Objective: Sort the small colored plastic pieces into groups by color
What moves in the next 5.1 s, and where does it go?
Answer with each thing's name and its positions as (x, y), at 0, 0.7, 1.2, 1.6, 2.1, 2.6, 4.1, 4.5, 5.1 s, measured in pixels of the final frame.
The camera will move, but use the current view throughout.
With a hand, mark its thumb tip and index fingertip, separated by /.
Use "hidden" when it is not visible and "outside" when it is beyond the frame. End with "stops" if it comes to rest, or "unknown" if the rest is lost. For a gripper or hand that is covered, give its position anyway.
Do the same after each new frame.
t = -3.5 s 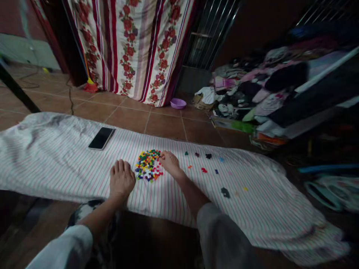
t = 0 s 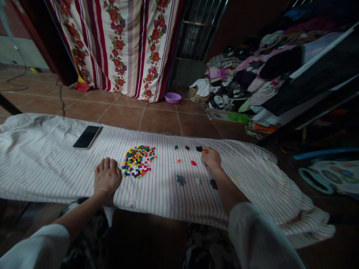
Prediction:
small black plastic piece: hidden hidden hidden hidden (142, 158) (153, 157) (201, 152) stops

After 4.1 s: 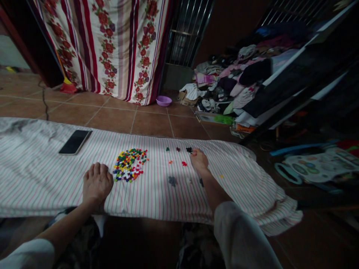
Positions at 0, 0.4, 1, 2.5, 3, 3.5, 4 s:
right hand: (194, 155)/(191, 150) (192, 154)/(191, 150) (190, 153)/(190, 147) (177, 146)/(174, 143) (138, 163)/(133, 162) (135, 162)/(132, 161) (134, 163)/(130, 161)

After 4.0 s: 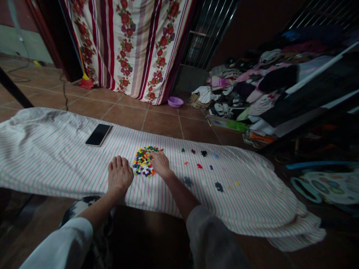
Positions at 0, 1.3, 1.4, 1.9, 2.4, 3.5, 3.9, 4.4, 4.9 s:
small dark gray plastic piece: (151, 158) (165, 163) (170, 166) (206, 184) (227, 193) (224, 194) (223, 192) (221, 190) (220, 188)
right hand: (151, 160)/(147, 158) (165, 165)/(163, 162) (169, 167)/(167, 165) (206, 185)/(204, 181) (230, 197)/(224, 192) (224, 198)/(220, 192) (222, 195)/(220, 189) (217, 191)/(216, 183) (216, 188)/(217, 182)

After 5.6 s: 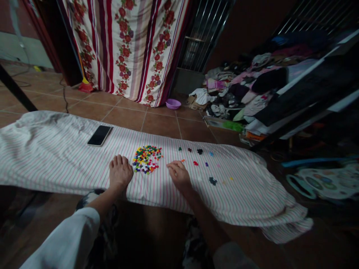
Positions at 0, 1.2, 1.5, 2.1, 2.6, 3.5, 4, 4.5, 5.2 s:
small black plastic piece: hidden (146, 155) (149, 153) (154, 154) (167, 155) (206, 155) (203, 154) (202, 154) hidden
right hand: (171, 168)/(165, 167) (146, 156)/(146, 158) (149, 155)/(148, 155) (155, 156)/(153, 154) (167, 157)/(166, 155) (207, 157)/(204, 153) (205, 156)/(201, 151) (205, 157)/(202, 151) (185, 150)/(180, 148)

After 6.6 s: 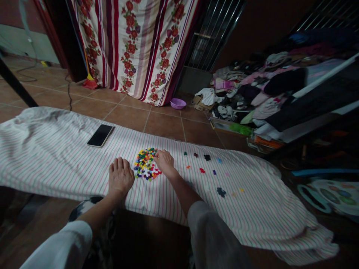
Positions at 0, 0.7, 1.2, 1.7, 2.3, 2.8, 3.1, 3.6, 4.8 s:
small black plastic piece: hidden (155, 156) (155, 156) (161, 156) (192, 160) (209, 161) (212, 162) (210, 162) hidden
right hand: (156, 158)/(155, 157) (156, 159)/(154, 157) (157, 159)/(153, 157) (163, 160)/(160, 157) (193, 163)/(190, 159) (212, 165)/(208, 161) (215, 166)/(211, 162) (214, 165)/(209, 162) (210, 165)/(205, 163)

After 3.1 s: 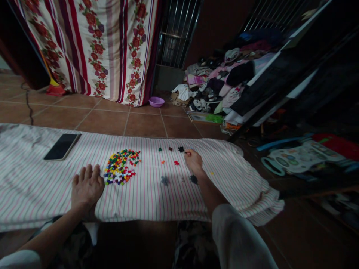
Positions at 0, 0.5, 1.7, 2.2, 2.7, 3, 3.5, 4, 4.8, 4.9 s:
small dark plastic piece: hidden hidden hidden hidden hidden hidden hidden (115, 162) (126, 159) (131, 158)
right hand: (188, 155)/(185, 153) (187, 155)/(183, 152) (184, 155)/(179, 154) (140, 160)/(133, 159) (126, 165)/(118, 165) (121, 165)/(113, 166) (118, 162)/(116, 163) (117, 162)/(116, 163) (129, 163)/(125, 162) (135, 162)/(131, 160)

